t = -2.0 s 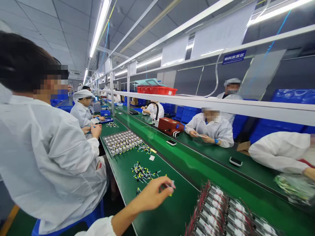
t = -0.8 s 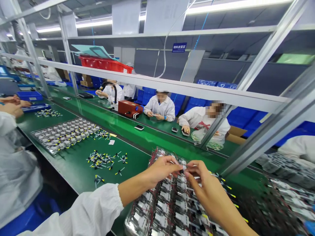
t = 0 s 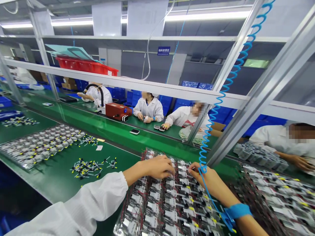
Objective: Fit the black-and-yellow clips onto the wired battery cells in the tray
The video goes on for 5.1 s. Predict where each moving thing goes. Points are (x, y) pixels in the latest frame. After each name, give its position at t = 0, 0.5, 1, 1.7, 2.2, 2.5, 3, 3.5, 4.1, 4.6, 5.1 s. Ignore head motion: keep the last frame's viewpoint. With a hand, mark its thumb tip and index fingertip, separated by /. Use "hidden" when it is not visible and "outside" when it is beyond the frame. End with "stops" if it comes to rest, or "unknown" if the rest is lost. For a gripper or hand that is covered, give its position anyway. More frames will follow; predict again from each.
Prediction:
black-and-yellow clip: (176, 172) (180, 177) (177, 172) (174, 172) (173, 174) (173, 174) (173, 174) (175, 171) (174, 173) (174, 178) hidden
left hand: (169, 175)/(172, 177) (168, 175)/(175, 177) (168, 175)/(173, 176) (172, 178)/(175, 171) (173, 179)/(174, 173) (173, 179)/(174, 173) (173, 179)/(174, 173) (172, 177)/(173, 171) (172, 177)/(172, 170) (171, 179)/(172, 177) (112, 166)/(117, 163)
right hand: (190, 169)/(189, 174) (186, 176)/(184, 179) (183, 175)/(179, 176) (180, 173)/(177, 174) (176, 173)/(174, 175) (177, 174)/(175, 176) (176, 173)/(174, 175) (183, 176)/(179, 173) (180, 182)/(176, 181) (181, 182)/(176, 181) (190, 182)/(187, 178)

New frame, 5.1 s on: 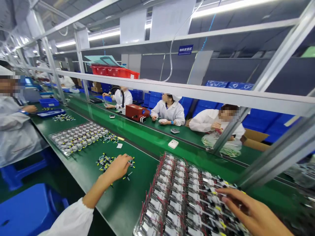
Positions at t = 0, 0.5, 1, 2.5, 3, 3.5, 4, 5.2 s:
black-and-yellow clip: hidden (127, 171) (205, 165) (196, 177) (196, 178) (196, 178) (196, 177) hidden
left hand: (131, 164)/(136, 162) (129, 171)/(131, 173) (206, 173)/(205, 170) (196, 183)/(196, 176) (197, 183)/(196, 177) (196, 182)/(195, 178) (196, 183)/(197, 179) (129, 167)/(130, 167)
right hand: (221, 199)/(215, 193) (211, 190)/(209, 188) (206, 162)/(206, 164) (202, 178)/(199, 180) (201, 179)/(198, 181) (200, 179)/(197, 181) (202, 179)/(198, 179) unknown

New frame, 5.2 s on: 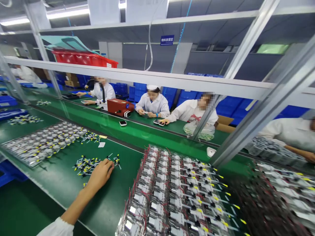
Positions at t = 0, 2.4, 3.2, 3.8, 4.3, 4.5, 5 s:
left hand: (113, 167)/(114, 167) (173, 155)/(177, 159) (175, 161)/(176, 155) (176, 161)/(177, 157) stops

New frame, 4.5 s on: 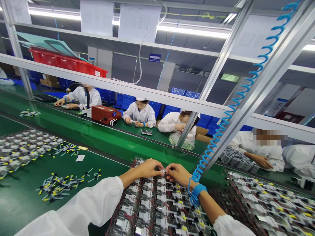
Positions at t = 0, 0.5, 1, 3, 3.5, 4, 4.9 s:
black-and-yellow clip: hidden hidden hidden (84, 206) (152, 168) (152, 182) (167, 169)
left hand: (163, 176)/(164, 171) (163, 176)/(164, 172) (164, 178)/(164, 172) (82, 212)/(90, 200) (162, 179)/(159, 171) (152, 182)/(154, 180) (158, 171)/(165, 170)

